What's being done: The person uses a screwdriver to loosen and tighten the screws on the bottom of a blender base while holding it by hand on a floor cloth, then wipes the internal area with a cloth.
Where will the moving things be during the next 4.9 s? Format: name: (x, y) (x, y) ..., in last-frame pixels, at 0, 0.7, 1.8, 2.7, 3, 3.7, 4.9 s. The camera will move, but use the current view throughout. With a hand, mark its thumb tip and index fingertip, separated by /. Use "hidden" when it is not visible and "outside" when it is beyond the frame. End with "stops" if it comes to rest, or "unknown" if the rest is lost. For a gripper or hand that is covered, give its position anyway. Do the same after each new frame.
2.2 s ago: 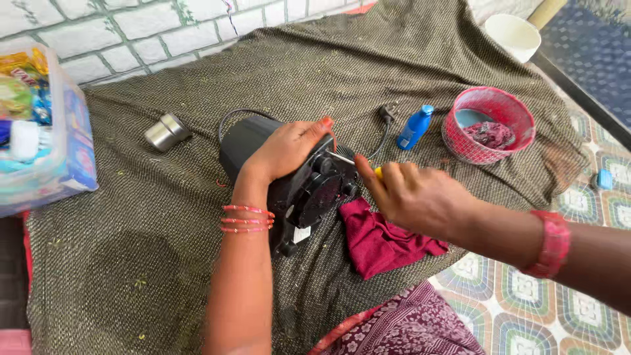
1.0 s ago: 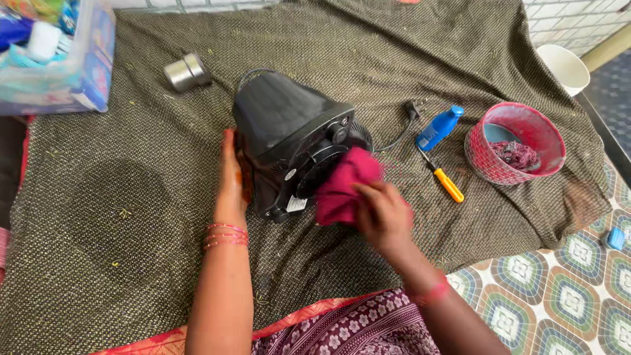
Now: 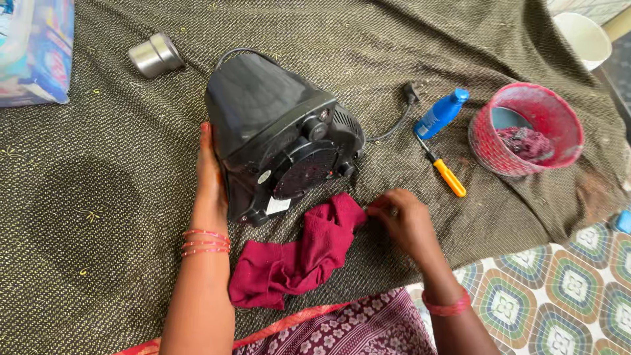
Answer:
metal safety pin: (367, 208) (343, 151) (335, 152) (343, 165) (340, 165) (332, 166) (338, 159)
right hand: (373, 210)/(375, 205) (354, 163)/(360, 157) (339, 159)/(345, 155) (358, 172)/(354, 164) (350, 171)/(354, 164) (339, 169)/(345, 167) (350, 164)/(350, 161)

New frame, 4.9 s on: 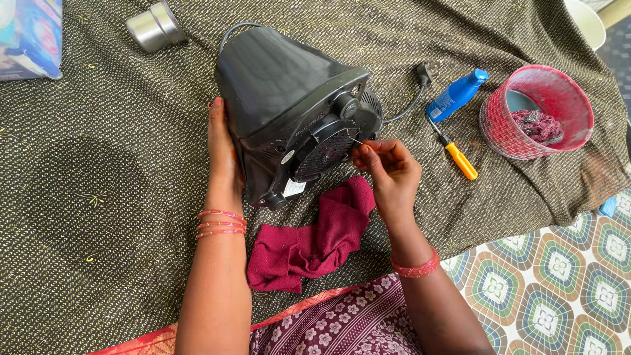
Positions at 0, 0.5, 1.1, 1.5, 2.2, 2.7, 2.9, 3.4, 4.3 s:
left hand: (215, 100)/(234, 91) (217, 102)/(230, 93) (218, 101)/(227, 95) (216, 101)/(228, 95) (214, 99)/(232, 91) (215, 102)/(225, 97) (215, 103)/(225, 99) (215, 106)/(229, 99) (214, 105)/(223, 98)

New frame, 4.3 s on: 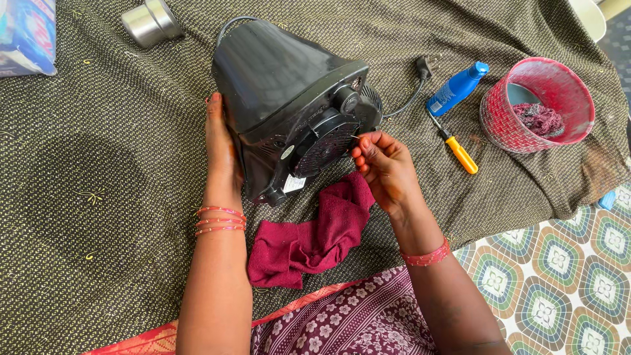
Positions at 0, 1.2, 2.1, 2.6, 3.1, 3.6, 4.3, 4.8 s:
metal safety pin: (357, 138) (353, 135) (336, 146) (338, 141) (333, 150) (329, 148) (321, 145) (341, 148)
right hand: (365, 141)/(360, 141) (361, 134)/(360, 137) (347, 147)/(346, 144) (348, 142)/(343, 143) (340, 157)/(349, 156) (332, 155)/(343, 157) (325, 150)/(334, 148) (354, 151)/(351, 150)

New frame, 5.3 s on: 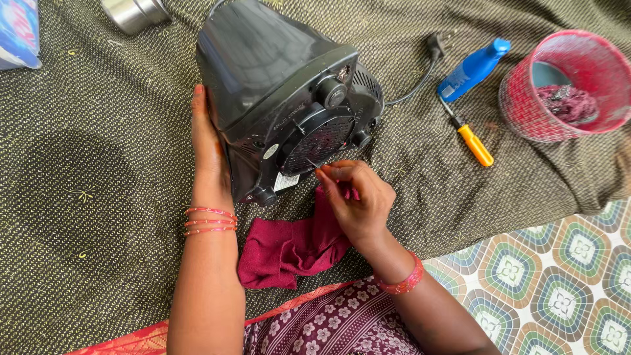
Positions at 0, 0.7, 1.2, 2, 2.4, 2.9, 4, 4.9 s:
black blender base: (283, 100) (283, 103) (283, 98) (283, 102) (282, 108) (289, 100) (291, 57) (297, 57)
metal safety pin: (314, 166) (304, 163) (314, 163) (352, 148) (344, 147) (349, 151) (319, 138) (305, 121)
left hand: (195, 88)/(214, 80) (195, 91)/(217, 81) (195, 91)/(205, 85) (187, 86)/(196, 71) (267, 196)/(197, 142) (247, 161)/(214, 147) (259, 90)/(173, 51) (270, 110)/(189, 51)
right hand: (321, 173)/(332, 172) (315, 164)/(310, 164) (326, 165)/(324, 165) (357, 156)/(357, 144) (352, 154)/(354, 144) (361, 149)/(362, 143) (324, 136)/(329, 135) (310, 126)/(313, 126)

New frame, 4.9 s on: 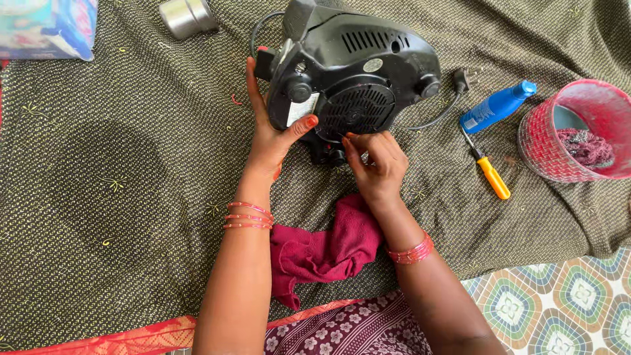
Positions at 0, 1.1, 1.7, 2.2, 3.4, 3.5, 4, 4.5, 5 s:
metal safety pin: (345, 136) (341, 133) (343, 137) (350, 138) (352, 145) (361, 138) (345, 144) stops
right hand: (349, 141)/(352, 141) (342, 140)/(347, 136) (349, 139)/(350, 134) (354, 142)/(358, 140) (353, 150)/(354, 145) (366, 143)/(370, 143) (349, 148)/(353, 146) (346, 148)/(349, 145) (354, 144)/(359, 141)

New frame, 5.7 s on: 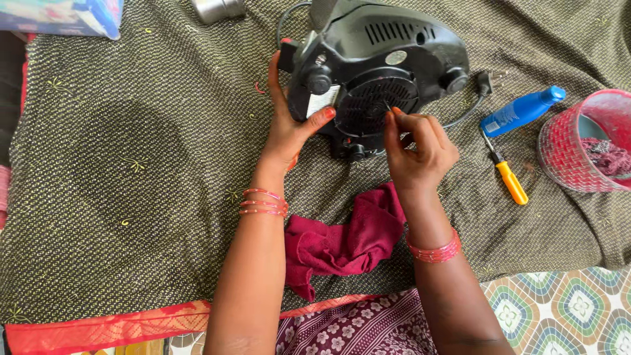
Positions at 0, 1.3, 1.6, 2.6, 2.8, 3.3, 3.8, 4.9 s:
black blender base: (372, 73) (372, 74) (365, 72) (369, 78) (369, 76) (358, 77) (352, 77) (361, 76)
metal safety pin: (388, 107) (405, 118) (381, 117) (405, 111) (391, 127) (378, 131) (382, 130) (392, 117)
left hand: (334, 113)/(278, 52) (336, 114)/(276, 51) (321, 117)/(270, 52) (327, 113)/(265, 53) (324, 117)/(266, 53) (312, 125)/(263, 56) (308, 128)/(261, 60) (309, 123)/(262, 57)
right hand: (390, 112)/(397, 118) (417, 119)/(420, 115) (393, 121)/(400, 118) (415, 113)/(417, 112) (407, 123)/(408, 122) (385, 137)/(394, 138) (380, 142)/(383, 138) (395, 120)/(404, 127)

